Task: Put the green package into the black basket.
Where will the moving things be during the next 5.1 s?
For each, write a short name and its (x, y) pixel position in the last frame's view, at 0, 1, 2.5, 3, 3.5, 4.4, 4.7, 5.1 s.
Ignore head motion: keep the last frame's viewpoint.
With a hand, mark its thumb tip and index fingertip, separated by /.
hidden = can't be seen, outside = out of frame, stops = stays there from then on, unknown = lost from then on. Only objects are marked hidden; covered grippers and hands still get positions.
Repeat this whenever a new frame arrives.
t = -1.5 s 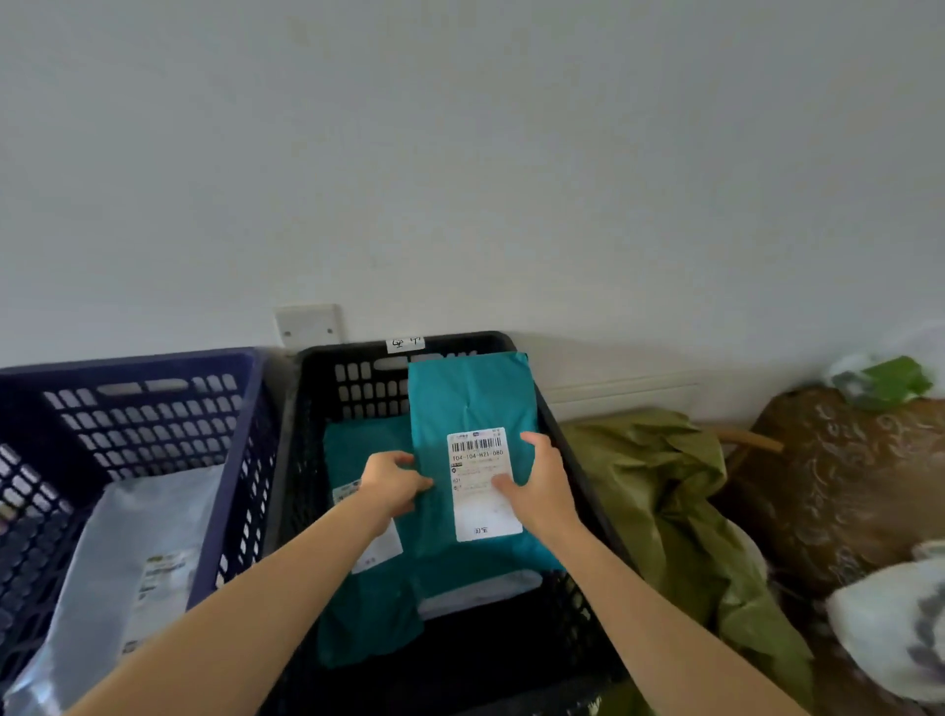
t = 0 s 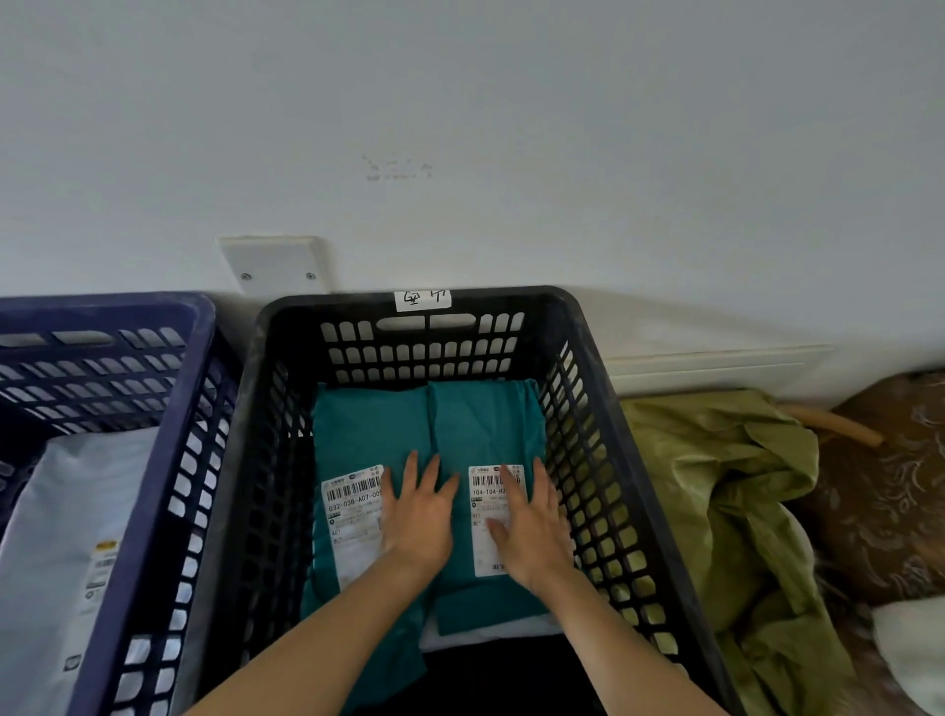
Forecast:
green mailer package with white label: (487, 502) (498, 563) hidden hidden hidden hidden hidden hidden
left hand: (439, 508)/(452, 458) (325, 501)/(346, 429) unknown
right hand: (491, 510)/(506, 456) (444, 496)/(461, 440) outside outside outside outside outside outside

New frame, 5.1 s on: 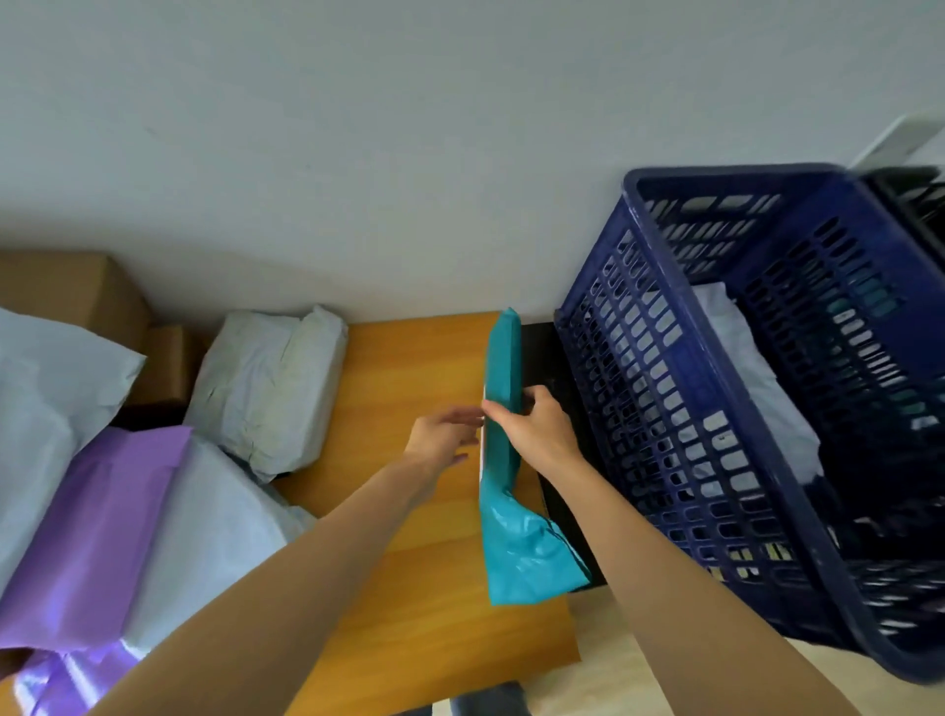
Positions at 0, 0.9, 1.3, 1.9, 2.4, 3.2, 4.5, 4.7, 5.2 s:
long green mailer package with white label: (509, 461) (515, 504) (445, 554) (246, 680) outside outside outside outside outside
left hand: (473, 427)/(484, 416) (446, 478)/(420, 459) (368, 528)/(347, 478) (116, 688)/(92, 589) outside outside outside outside outside
right hand: (479, 398)/(510, 396) (547, 451)/(544, 445) (494, 492)/(487, 471) (332, 609)/(331, 560) outside/(314, 601) outside outside outside outside

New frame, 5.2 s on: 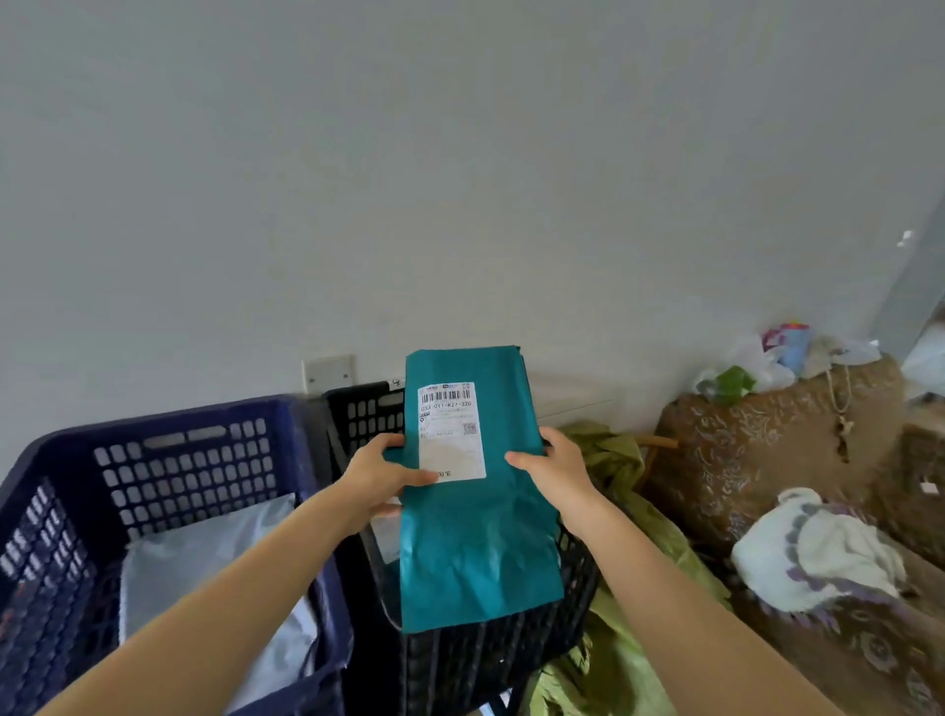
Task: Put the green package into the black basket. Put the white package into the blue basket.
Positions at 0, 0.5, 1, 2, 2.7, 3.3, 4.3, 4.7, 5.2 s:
long green mailer package with white label: (477, 487) (467, 473) (460, 505) (465, 516) (465, 516) (465, 516) hidden hidden hidden
left hand: (437, 479)/(412, 441) (443, 470)/(411, 453) (438, 501)/(407, 489) (449, 501)/(423, 470) (433, 497)/(421, 473) (377, 456)/(359, 435) unknown
right hand: (508, 453)/(518, 431) (485, 441)/(490, 424) (471, 476)/(478, 460) (448, 488)/(443, 455) (452, 476)/(447, 449) (418, 432)/(409, 402) outside outside outside

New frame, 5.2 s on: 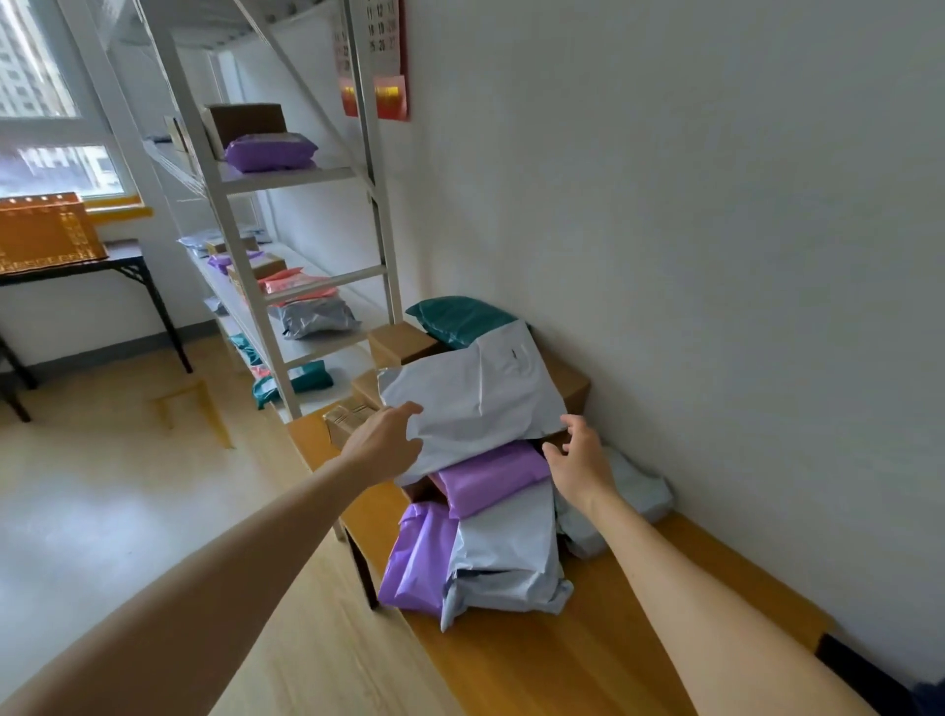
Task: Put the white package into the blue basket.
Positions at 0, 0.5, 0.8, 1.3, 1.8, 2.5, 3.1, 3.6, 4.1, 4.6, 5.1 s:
large white mailer package: (475, 399) (475, 399) (475, 399) (462, 408) (452, 396) (459, 410) (476, 479) (487, 494) (494, 519) (507, 484) (502, 393)
left hand: (418, 433)/(420, 400) (422, 383)/(428, 365) (431, 362)/(439, 350) (442, 362)/(448, 359) (440, 345)/(438, 350) (480, 366)/(484, 377) (481, 434)/(500, 426) (485, 456)/(492, 448) (489, 464)/(479, 455) (489, 424)/(499, 415) (465, 340)/(481, 325)
right hand: (546, 439)/(561, 412) (504, 418)/(520, 400) (498, 402)/(517, 393) (488, 405)/(506, 395) (478, 401)/(497, 388) (509, 384)/(519, 381) (513, 451)/(542, 448) (513, 461)/(548, 464) (535, 535)/(560, 513) (542, 512)/(582, 491) (549, 427)/(590, 403)

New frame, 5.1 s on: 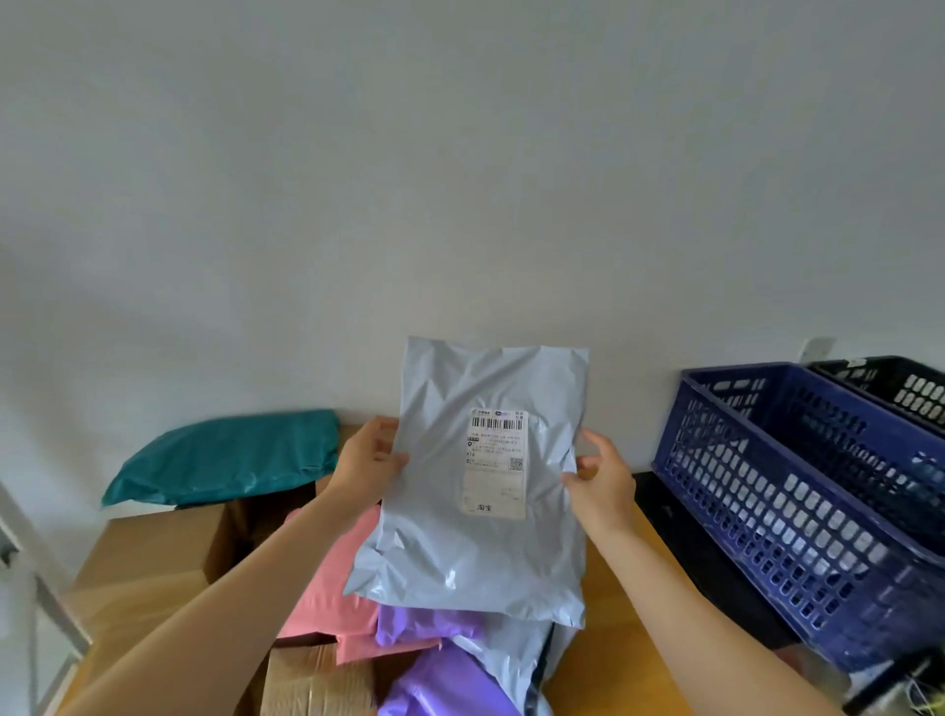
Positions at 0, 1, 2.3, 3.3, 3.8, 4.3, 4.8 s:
large white mailer package: (480, 480) (628, 585) outside (876, 437) (828, 456) (811, 474) (804, 472)
left hand: (399, 458)/(405, 430) (531, 517)/(538, 488) (907, 480)/(899, 455) (777, 419)/(776, 412) (755, 451)/(740, 436) (744, 480)/(733, 444) (788, 484)/(765, 461)
right hand: (564, 471)/(576, 429) (745, 601)/(752, 551) outside (884, 414)/(866, 402) (820, 444)/(810, 444) (803, 473)/(788, 469) (789, 480)/(776, 458)

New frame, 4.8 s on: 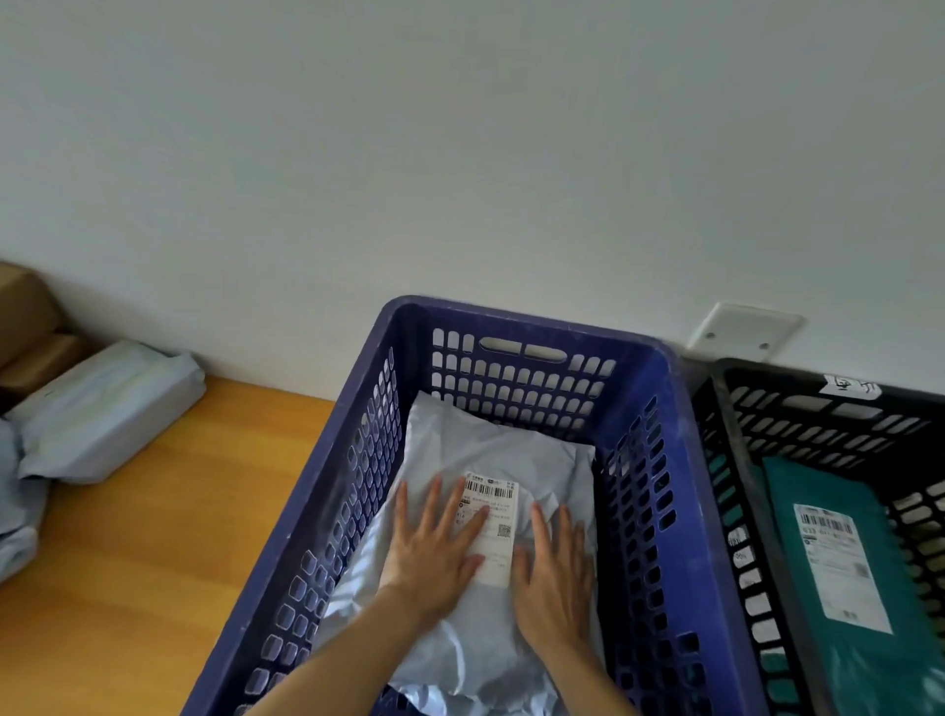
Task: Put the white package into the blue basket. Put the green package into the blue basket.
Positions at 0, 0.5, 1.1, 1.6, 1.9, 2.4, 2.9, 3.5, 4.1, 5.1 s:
left hand: (487, 547)/(490, 494) (476, 551)/(472, 498) (451, 484)/(451, 438) outside outside outside outside outside outside outside
right hand: (518, 539)/(538, 496) (506, 547)/(528, 513) (494, 465)/(518, 442) (149, 414)/(220, 377) outside outside outside outside outside outside

